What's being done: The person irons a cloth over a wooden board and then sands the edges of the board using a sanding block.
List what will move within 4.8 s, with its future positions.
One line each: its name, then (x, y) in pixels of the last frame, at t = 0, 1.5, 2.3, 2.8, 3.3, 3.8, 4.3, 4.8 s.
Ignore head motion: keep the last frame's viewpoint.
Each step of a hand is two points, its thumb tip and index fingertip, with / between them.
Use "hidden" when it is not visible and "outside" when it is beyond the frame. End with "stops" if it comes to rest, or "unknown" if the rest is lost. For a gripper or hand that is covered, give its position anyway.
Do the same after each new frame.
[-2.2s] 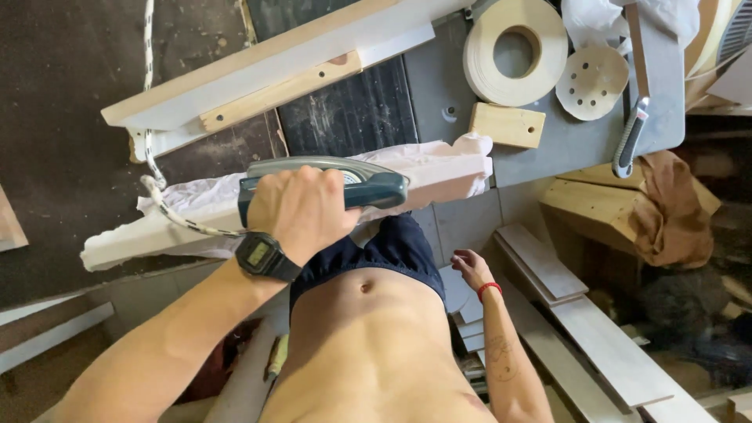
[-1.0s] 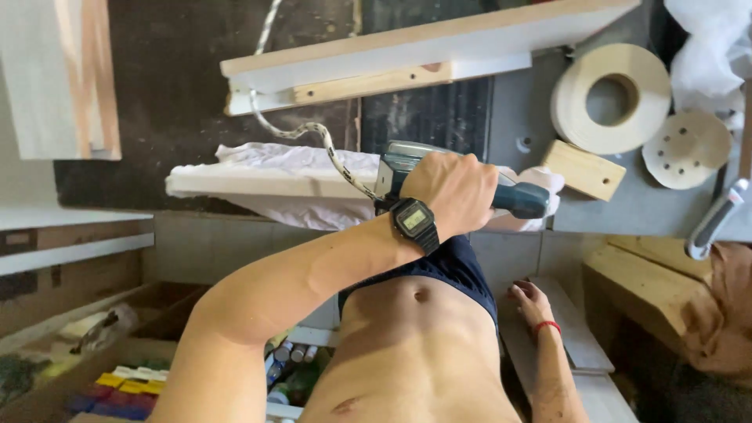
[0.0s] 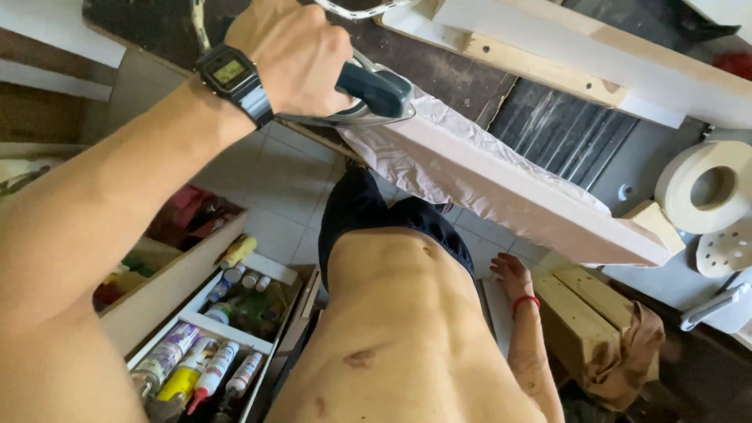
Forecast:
teal clothes iron: (323, 80) (546, 186) (653, 236) (645, 233) (556, 183) (427, 128) (337, 81) (329, 76)
left hand: (344, 87)/(310, 77) (554, 222)/(532, 195) (663, 263)/(638, 237) (650, 254)/(633, 243) (562, 212)/(544, 196) (441, 163)/(421, 142) (359, 104)/(308, 90) (347, 94)/(300, 86)
right hand: (498, 260)/(497, 253) (493, 284)/(492, 279) (503, 300)/(500, 295) (514, 297)/(512, 292) (507, 281)/(506, 275) (501, 268)/(501, 262) (500, 267)/(497, 260) (497, 272)/(495, 266)

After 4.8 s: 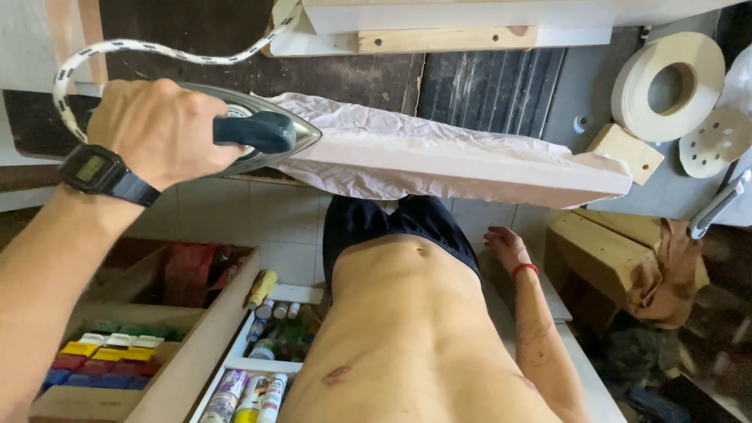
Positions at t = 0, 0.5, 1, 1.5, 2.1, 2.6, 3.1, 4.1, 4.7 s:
teal clothes iron: (217, 127) (312, 132) (442, 151) (553, 164) (616, 166) (596, 168) (486, 151) (204, 128) (281, 139)
left hand: (243, 136)/(193, 146) (334, 156)/(307, 148) (467, 181)/(436, 162) (578, 189)/(542, 175) (634, 181)/(612, 183) (629, 173)/(609, 181) (516, 160)/(513, 160) (227, 147)/(204, 136) (310, 158)/(258, 166)
right hand: (488, 235)/(486, 229) (490, 239)/(487, 231) (497, 245)/(496, 239) (517, 254)/(515, 249) (512, 254)/(510, 250) (510, 250)/(510, 246) (498, 230)/(496, 222) (468, 231)/(471, 224) (481, 247)/(479, 240)

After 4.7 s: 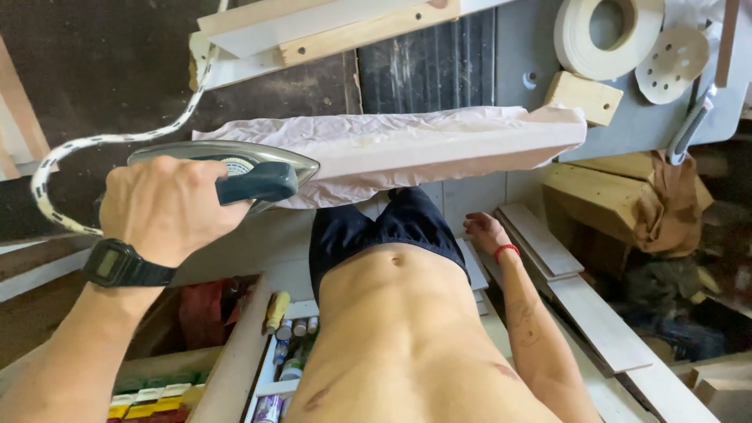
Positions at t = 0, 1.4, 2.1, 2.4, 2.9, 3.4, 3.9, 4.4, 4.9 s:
teal clothes iron: (219, 176) (564, 120) (477, 142) (368, 158) (172, 189) outside outside outside hidden
left hand: (253, 188)/(202, 209) (584, 130)/(561, 135) (511, 139)/(502, 142) (389, 174)/(381, 167) (208, 204)/(188, 197) outside outside outside (115, 173)/(138, 165)
right hand: (467, 224)/(465, 218) (503, 229)/(501, 224) (501, 212)/(498, 203) (489, 204)/(487, 196) (455, 201)/(455, 194) (435, 227)/(438, 221) (442, 267)/(444, 263) (472, 239)/(475, 230) (502, 178)/(518, 170)

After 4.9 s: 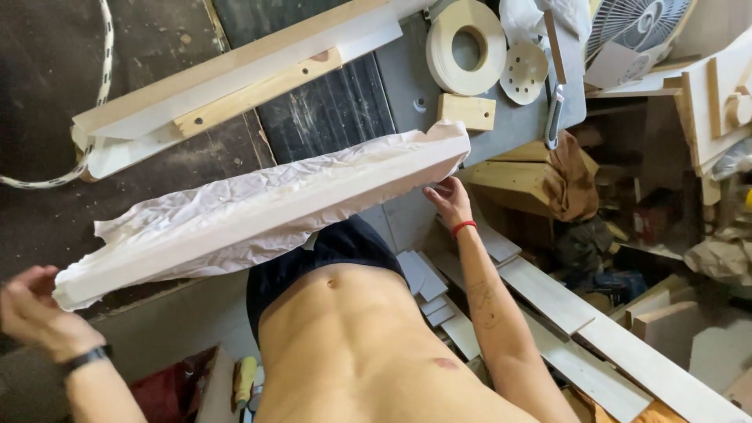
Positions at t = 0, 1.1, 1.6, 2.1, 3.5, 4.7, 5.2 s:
pale pink cloth: (276, 209) (313, 244) (265, 135) (252, 140) stops
wooden sanding block: (466, 112) (466, 112) (466, 112) (466, 112) (480, 193) (151, 283) (113, 276)
right hand: (426, 188)/(438, 178) (570, 150)/(558, 137) (496, 54)/(491, 57) (472, 122)/(476, 92) (514, 203)/(463, 159) (176, 341)/(102, 265) (129, 335)/(74, 265)

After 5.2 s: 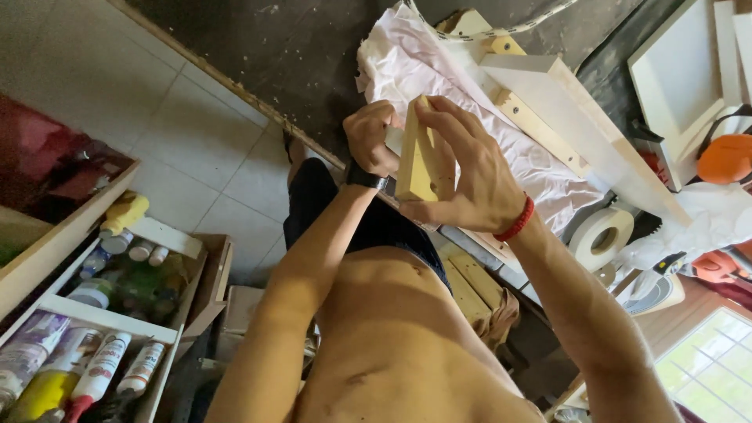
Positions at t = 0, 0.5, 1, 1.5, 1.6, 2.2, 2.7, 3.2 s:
wooden sanding block: (423, 153) (426, 155) (423, 153) (505, 208) (523, 223) (474, 189) (541, 237) (583, 251)
left hand: (384, 126)/(392, 130) (395, 112)/(384, 133) (388, 122)/(382, 136) (398, 118)/(393, 138) (402, 122)/(393, 136) (380, 124)/(398, 137) (346, 109)/(385, 125) (339, 91)/(374, 114)
right hand: (400, 213)/(417, 113) (400, 211)/(421, 111) (410, 207)/(416, 119) (495, 253)/(483, 189) (512, 264)/(499, 207) (473, 236)/(464, 161) (535, 272)/(518, 228) (575, 289)/(558, 225)

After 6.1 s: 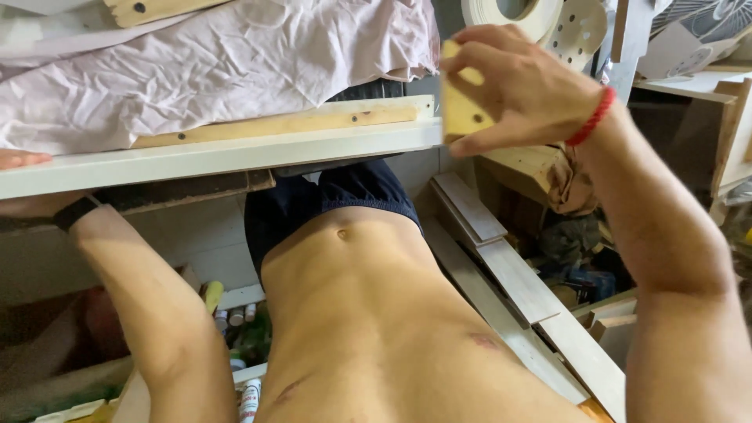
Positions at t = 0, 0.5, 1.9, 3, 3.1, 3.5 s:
wooden sanding block: (468, 94) (398, 151) (329, 131) outside outside (253, 143)
left hand: outside/(16, 167) outside/(33, 181) outside/(35, 165) outside/(15, 170) stops
right hand: (448, 155)/(437, 82) (389, 206)/(369, 137) (337, 190)/(317, 126) outside outside (282, 183)/(229, 134)

